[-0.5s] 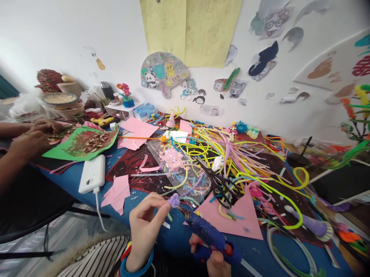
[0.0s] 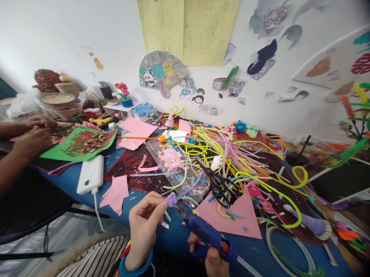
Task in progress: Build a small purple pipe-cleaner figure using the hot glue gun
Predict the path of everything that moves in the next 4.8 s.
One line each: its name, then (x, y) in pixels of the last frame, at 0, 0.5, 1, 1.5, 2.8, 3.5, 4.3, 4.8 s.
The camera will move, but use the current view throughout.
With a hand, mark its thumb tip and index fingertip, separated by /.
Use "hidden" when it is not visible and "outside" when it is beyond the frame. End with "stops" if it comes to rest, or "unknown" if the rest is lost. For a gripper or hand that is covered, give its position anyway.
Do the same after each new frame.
purple pipe-cleaner figure: (171, 199) (165, 199) (194, 276) (189, 266) (191, 204) (228, 213) (232, 219) (231, 219)
blue hot glue gun: (206, 233) (205, 231) (197, 197) (186, 184) (169, 178) stops
tiny purple pipe-cleaner piece: (245, 229) (245, 229) (245, 229) (245, 229) (244, 223) (240, 219) hidden hidden
left hand: (164, 201)/(165, 210) (160, 198)/(159, 212) outside (188, 258)/(184, 264) (186, 207)/(188, 212) (221, 212)/(225, 218) (221, 218)/(227, 220) (220, 218)/(227, 220)
right hand: (213, 249)/(192, 245) (209, 245)/(190, 242) (202, 198)/(183, 204) (173, 213)/(173, 199) (248, 230)/(241, 223) (242, 228)/(250, 239) (244, 229)/(249, 243) (242, 230)/(247, 241)

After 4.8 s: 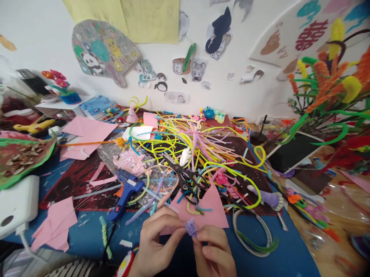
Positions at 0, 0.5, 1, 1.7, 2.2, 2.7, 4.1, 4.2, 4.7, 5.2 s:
purple pipe-cleaner figure: (191, 227) (191, 230) (191, 230) (190, 229) (193, 231) (192, 231) (197, 262) (196, 261) (190, 253) (185, 247)
left hand: (182, 227)/(186, 229) (185, 233)/(185, 237) (187, 235)/(194, 225) (186, 226)/(192, 222) (188, 230)/(192, 230) (186, 231)/(187, 227) (173, 220)/(179, 226) (173, 220)/(179, 227) (176, 250)/(190, 230) (181, 218)/(182, 230)
right hand: (201, 237)/(204, 253) (203, 240)/(205, 257) (202, 240)/(203, 257) (199, 240)/(206, 249) (198, 236)/(209, 239) (197, 236)/(211, 246) (201, 244)/(199, 245) unknown

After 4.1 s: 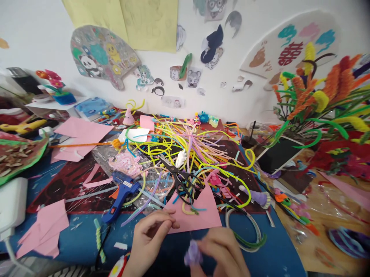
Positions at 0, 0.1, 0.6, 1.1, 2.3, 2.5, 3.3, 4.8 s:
purple pipe-cleaner figure: (193, 253) (191, 252) (186, 247) (181, 242) (301, 248) (233, 234) (203, 234) (203, 234)
short green pipe cleaner: (252, 245) (252, 245) (252, 245) (252, 245) (252, 245) (250, 242) (243, 232) outside
left hand: (170, 219)/(175, 224) (169, 218)/(175, 225) (172, 245)/(186, 226) (177, 216)/(178, 228) (93, 212)/(93, 212) (156, 223)/(166, 215) (164, 212)/(167, 214) outside

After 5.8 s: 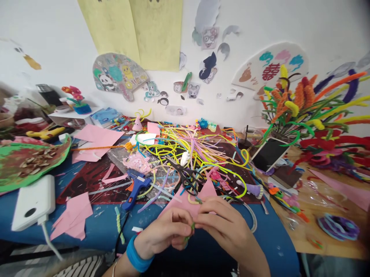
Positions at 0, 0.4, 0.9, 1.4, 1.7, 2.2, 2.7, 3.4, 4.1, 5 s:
short green pipe cleaner: (190, 232) (202, 215) (205, 213) (206, 202) (205, 202) (203, 208) (203, 216) (206, 210) (211, 215) (206, 206)
left hand: (193, 232)/(191, 232) (208, 214)/(205, 215) (211, 212)/(206, 217) (209, 196)/(205, 202) (206, 194)/(202, 198) (200, 206)/(200, 206) (201, 210)/(202, 215) (197, 206)/(203, 205) (208, 218)/(208, 221) (208, 213)/(203, 218)
right hand: (198, 224)/(194, 225) (210, 209)/(205, 212) (210, 211)/(205, 210) (213, 207)/(209, 203) (205, 208)/(202, 202) (210, 213)/(203, 212) (212, 221)/(204, 221) (212, 211)/(208, 212) (218, 214)/(212, 213) (209, 211)/(207, 211)

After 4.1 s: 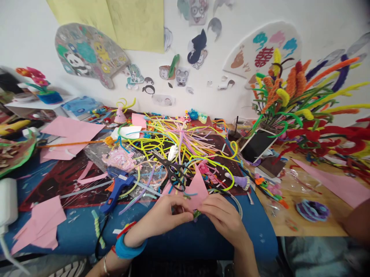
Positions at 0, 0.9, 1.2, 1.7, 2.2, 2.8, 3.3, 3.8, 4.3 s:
short green pipe cleaner: (196, 213) (190, 206) (190, 205) (189, 200) (189, 202) (186, 210) (186, 208) (185, 211) (185, 226)
left hand: (194, 216)/(194, 219) (192, 214)/(187, 218) (191, 219)/(188, 221) (188, 211)/(185, 217) (188, 213)/(184, 219) (185, 218)/(183, 223) (185, 219)/(182, 222) (185, 222)/(180, 226) (178, 240)/(178, 247)
right hand: (204, 211)/(197, 211) (193, 211)/(190, 212) (192, 213)/(190, 215) (191, 207)/(190, 207) (193, 209)/(190, 211) (191, 215)/(188, 217) (189, 216)/(186, 218) (184, 222)/(184, 223) (182, 244)/(185, 240)

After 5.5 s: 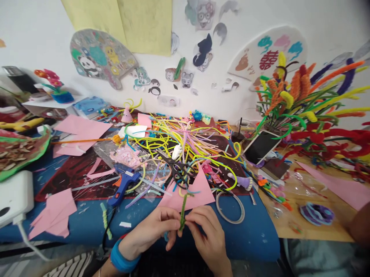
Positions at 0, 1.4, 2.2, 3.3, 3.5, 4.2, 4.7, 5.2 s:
short green pipe cleaner: (183, 212) (180, 217) (179, 230) (183, 215) (181, 216) (179, 216) (179, 217) (176, 223)
left hand: (183, 224)/(182, 229) (179, 224)/(173, 230) (178, 231)/(178, 231) (181, 217)/(181, 223) (180, 217)/(181, 223) (178, 213)/(178, 219) (178, 210)/(182, 211) (178, 213)/(180, 217)
right hand: (190, 219)/(185, 222) (190, 221)/(182, 216) (187, 222)/(184, 222) (184, 222)/(184, 212) (184, 223)/(183, 214) (184, 219)/(180, 215) (185, 219)/(179, 215) (185, 222)/(177, 222)

